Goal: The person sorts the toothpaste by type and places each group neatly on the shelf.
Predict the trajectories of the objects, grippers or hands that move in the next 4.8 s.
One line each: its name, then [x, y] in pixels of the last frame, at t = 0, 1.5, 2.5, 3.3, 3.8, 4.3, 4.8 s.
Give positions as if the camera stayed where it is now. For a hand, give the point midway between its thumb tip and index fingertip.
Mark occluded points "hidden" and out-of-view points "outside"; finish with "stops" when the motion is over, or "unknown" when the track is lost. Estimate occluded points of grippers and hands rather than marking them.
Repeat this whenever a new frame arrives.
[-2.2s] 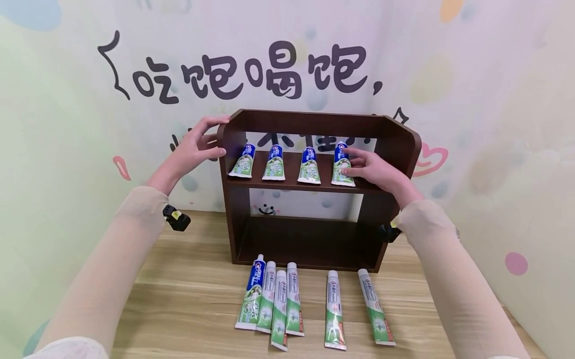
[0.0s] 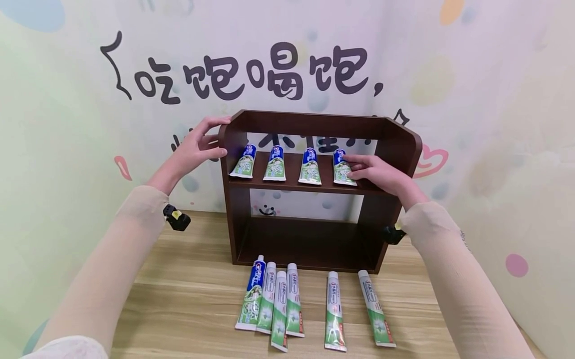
right hand: [344, 164] [336, 151] [274, 197] [257, 228] [262, 237] [258, 251] [255, 263]

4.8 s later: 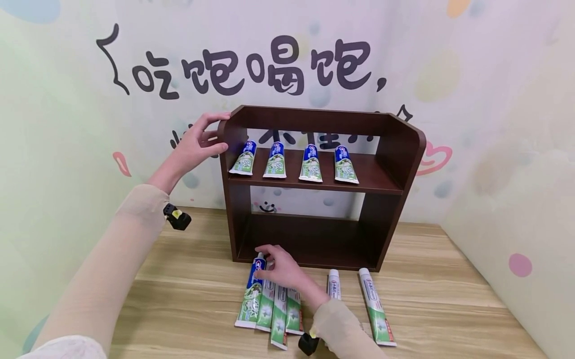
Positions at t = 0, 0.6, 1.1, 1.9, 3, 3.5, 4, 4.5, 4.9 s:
blue and green toothpaste tube: [252, 292] [249, 295] [245, 298] [240, 299] [246, 276] [253, 277] [258, 274] [268, 264] [285, 259]
right hand: [254, 261] [247, 271] [238, 277] [227, 281] [246, 260] [255, 270] [259, 273] [271, 269] [287, 266]

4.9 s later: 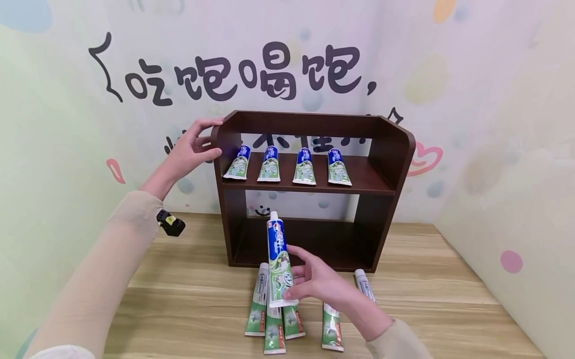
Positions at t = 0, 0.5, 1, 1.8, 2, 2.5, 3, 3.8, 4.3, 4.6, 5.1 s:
blue and green toothpaste tube: [279, 261] [307, 236] [343, 198] [373, 177] stops
right hand: [282, 268] [311, 247] [346, 211] [376, 192] [378, 192] [380, 189] [380, 188] [384, 188] [385, 189] [382, 189] [379, 188]

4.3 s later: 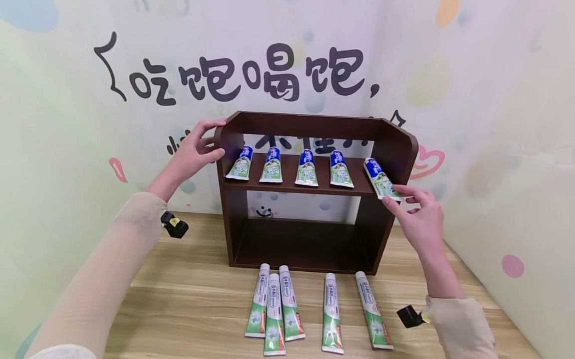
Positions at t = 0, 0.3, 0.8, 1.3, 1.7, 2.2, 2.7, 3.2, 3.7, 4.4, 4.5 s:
blue and green toothpaste tube: [381, 181] [381, 179] [378, 178] [374, 175] stops
right hand: [387, 191] [384, 192] [381, 190] [373, 185] [372, 181] [373, 180] [375, 189] [373, 209] [372, 220] [369, 236] [368, 239]

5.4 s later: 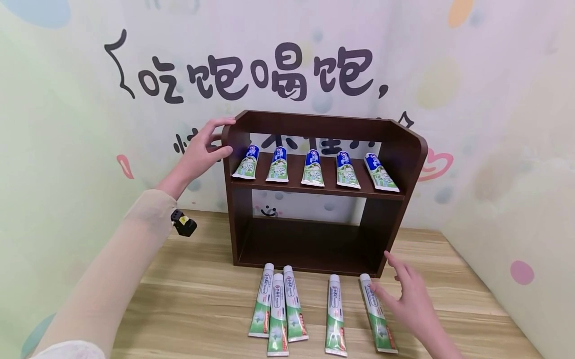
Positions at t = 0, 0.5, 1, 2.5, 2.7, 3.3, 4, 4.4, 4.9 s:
white and green toothpaste tube: [376, 313] [376, 313] [376, 313] [373, 312] [373, 312] [372, 313] [362, 300] [347, 288] [333, 272]
right hand: [376, 267] [371, 284] [370, 295] [365, 301] [365, 301] [364, 302] [355, 291] [344, 278] [331, 264]

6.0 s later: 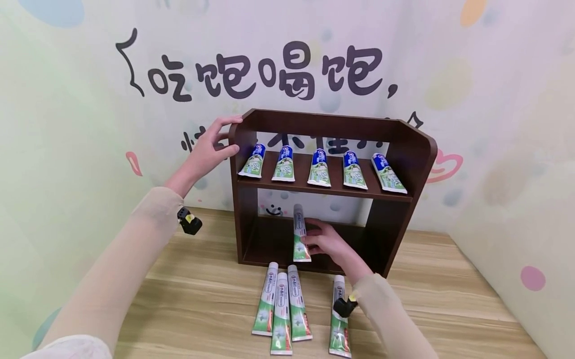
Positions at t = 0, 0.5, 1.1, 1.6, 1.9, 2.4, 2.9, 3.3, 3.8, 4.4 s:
white and green toothpaste tube: [300, 234] [284, 225] [270, 224] [264, 229] [264, 229] [263, 233] [257, 236] stops
right hand: [302, 229] [287, 221] [273, 221] [266, 226] [267, 227] [262, 232] [256, 238] stops

